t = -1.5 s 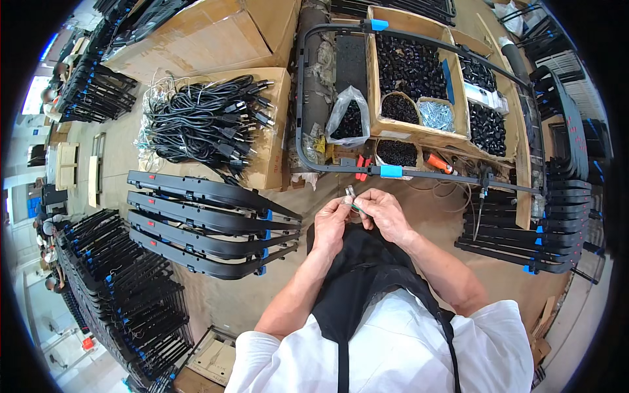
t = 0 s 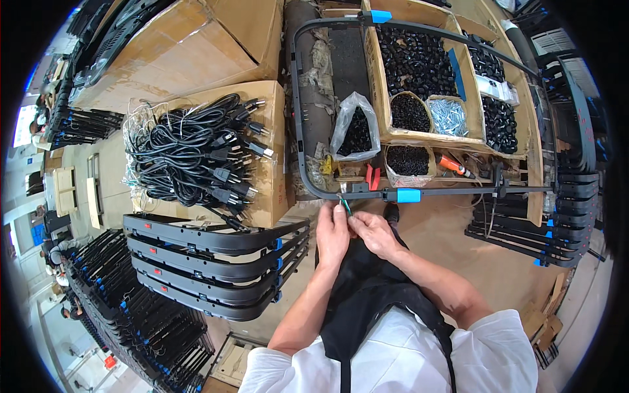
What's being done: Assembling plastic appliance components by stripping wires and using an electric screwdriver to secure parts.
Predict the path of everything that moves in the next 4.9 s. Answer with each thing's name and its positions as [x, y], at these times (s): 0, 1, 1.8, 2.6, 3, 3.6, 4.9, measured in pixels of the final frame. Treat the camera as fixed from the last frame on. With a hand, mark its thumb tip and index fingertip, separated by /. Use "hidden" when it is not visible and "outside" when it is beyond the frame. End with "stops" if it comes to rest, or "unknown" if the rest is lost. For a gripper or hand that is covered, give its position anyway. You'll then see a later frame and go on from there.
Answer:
black power cord with white and green wire ends: [345, 204] [355, 191] [340, 168] [336, 162] [341, 162] [343, 160] [350, 161]
left hand: [339, 207]/[339, 205] [352, 235]/[359, 234] [346, 206]/[352, 203] [348, 202]/[354, 202] [352, 199]/[358, 200] [353, 195]/[358, 197] [357, 188]/[362, 192]
right hand: [351, 220]/[348, 227] [375, 125]/[371, 137] [329, 142]/[335, 153] [362, 137]/[365, 136] [358, 139]/[365, 133] [357, 162]/[362, 169] [381, 206]/[374, 205]

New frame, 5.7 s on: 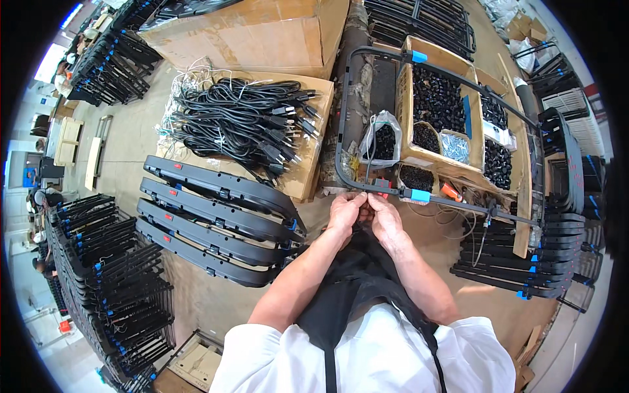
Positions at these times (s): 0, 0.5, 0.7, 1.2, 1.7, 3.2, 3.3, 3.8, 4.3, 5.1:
black power cord with white and green wire ends: [370, 167] [365, 168] [363, 169] [358, 170] [361, 167] [363, 181] [363, 180] [358, 176] [368, 163] [370, 155]
red-handled pliers: [384, 191] [384, 191] [384, 191] [384, 191] [384, 191] [368, 228] [369, 227] [370, 231] [367, 226] [358, 218]
left hand: [363, 193]/[365, 199] [364, 204]/[363, 199] [363, 202]/[361, 199] [359, 205]/[361, 209] [359, 206]/[361, 208] [357, 206]/[359, 209] [356, 207]/[357, 211] [351, 205]/[353, 200] [366, 169]/[352, 169] [370, 162]/[358, 162]
right hand: [372, 195]/[365, 196] [368, 203]/[364, 199] [365, 198]/[359, 194] [365, 199]/[363, 193] [363, 204]/[358, 201] [368, 244]/[377, 220] [368, 245]/[376, 220] [366, 249]/[379, 212] [363, 239]/[372, 208] [352, 236]/[369, 204]

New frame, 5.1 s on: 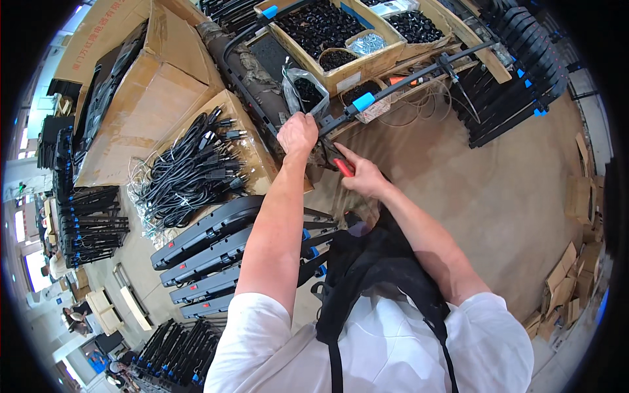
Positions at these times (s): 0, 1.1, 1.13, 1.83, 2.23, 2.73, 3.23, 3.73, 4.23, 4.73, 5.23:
black power cord with white and green wire ends: [301, 108] [297, 82] stops
red-handled pliers: [337, 161] [358, 126] [334, 137] [346, 122] stops
black vented plastic cover: hidden [137, 35] [107, 63] [110, 7] [261, 9] [275, 88] [259, 83] stops
orange power screwdriver: [398, 81] [398, 81] [398, 81] [398, 81] [398, 81] [398, 81] [398, 81] [398, 81] [402, 84] [427, 76] [451, 77]
handful of small black screws: hidden hidden hidden hidden hidden hidden hidden hidden hidden [374, 98] [375, 76]
left hand: [309, 113]/[303, 123] [135, 89]/[127, 100] [116, 85]/[102, 99] [109, 50]/[80, 36] [181, 46]/outside [209, 102]/[203, 99] [336, 70]/[334, 68] [360, 114]/[364, 114] [367, 106]/[361, 108] [376, 92]/[381, 95] [372, 65]/[380, 68]
right hand: [349, 181]/[340, 145] [342, 144]/[344, 143] [341, 148]/[345, 148] [385, 32]/[370, 22] [315, 8]/[310, 7] [283, 94]/[290, 93] [355, 37]/[353, 36] [435, 108]/[431, 112] [387, 89]/[385, 95] [422, 82]/[416, 82] [438, 96]/[436, 84]

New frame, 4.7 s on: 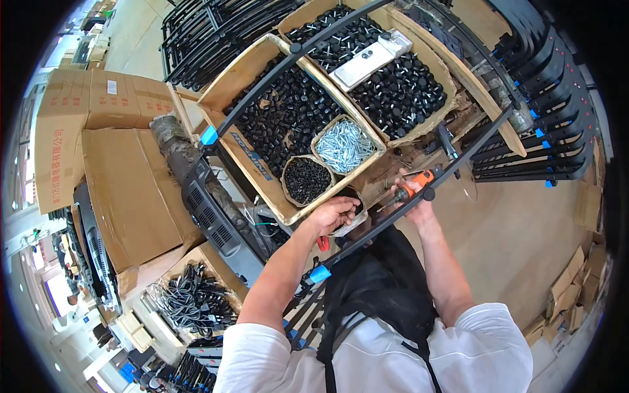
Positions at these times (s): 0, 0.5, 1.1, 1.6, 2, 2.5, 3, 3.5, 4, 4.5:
black vented plastic cover: [221, 234] [221, 234] [221, 234] [221, 234] [238, 235] [240, 235] [235, 237] [236, 239] [236, 242] [237, 244]
orange power screwdriver: [413, 185] [417, 268] [296, 280] [217, 278] [187, 263] [186, 258] [181, 264] [187, 264] stops
handful of small black screws: [349, 212] [341, 221] [294, 260] [259, 261] hidden hidden hidden hidden hidden hidden
left hand: [352, 204]/[357, 204] [338, 208]/[348, 206] [280, 249]/[285, 244] [243, 253]/[248, 245] [256, 283]/[250, 280] [257, 268]/[250, 266] stops
right hand: [408, 182]/[402, 176] [404, 263]/[410, 237] [307, 266]/[292, 237] [236, 271]/[217, 245] [207, 261]/[187, 239] [204, 258]/[186, 240] [200, 262]/[184, 246] [207, 262]/[191, 249] [207, 262]/[196, 255] [208, 262]/[197, 253]

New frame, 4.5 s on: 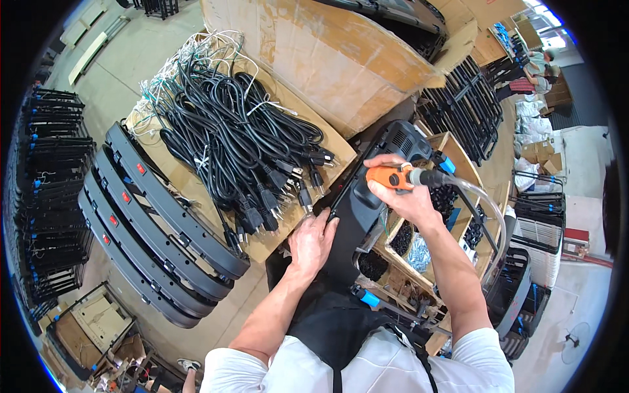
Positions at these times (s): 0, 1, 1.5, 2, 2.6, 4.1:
orange power screwdriver: [393, 177] [412, 325] [388, 335] [391, 331] [380, 310] [359, 301]
handful of small black screws: hidden [338, 308] [334, 306] [340, 304] [331, 308] [324, 291]
left hand: [335, 223]/[326, 209] [343, 289]/[346, 298] [341, 284]/[345, 294] [344, 285]/[350, 295] [340, 296]/[348, 298] [323, 272]/[334, 278]
right hand: [372, 187]/[372, 166] [396, 328]/[410, 306] [369, 333]/[385, 317] [371, 328]/[387, 311] [363, 311]/[370, 293] [341, 302]/[346, 283]

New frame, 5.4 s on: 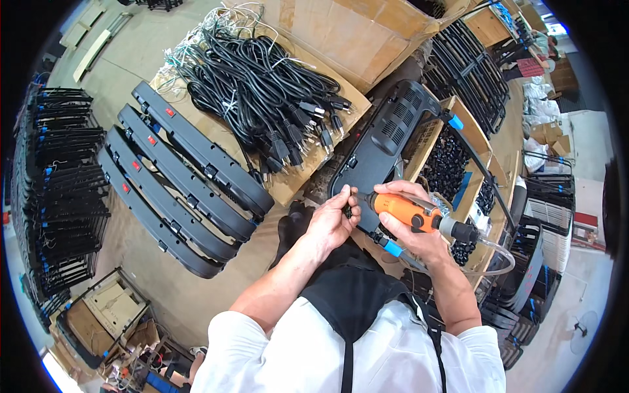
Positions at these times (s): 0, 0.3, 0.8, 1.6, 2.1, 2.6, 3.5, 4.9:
orange power screwdriver: [409, 212] [386, 190] [378, 189] [431, 179] [496, 135] [476, 108] [477, 106] [488, 111]
handful of small black screws: [347, 210] [352, 217] [335, 221] [357, 185] [445, 145] [438, 142] [427, 136] [423, 118]
left hand: [342, 185]/[352, 192] [347, 194]/[361, 201] [336, 196]/[346, 203] [356, 161]/[367, 168] [441, 126]/[449, 134] [436, 142]/[442, 149] [428, 119]/[435, 129] [419, 101]/[428, 105]
right hand: [382, 217]/[388, 188] [363, 194]/[368, 168] [357, 194]/[358, 174] [411, 184]/[413, 155] [483, 130]/[486, 116] [464, 106]/[466, 95] [466, 104]/[468, 93] [475, 107]/[478, 94]

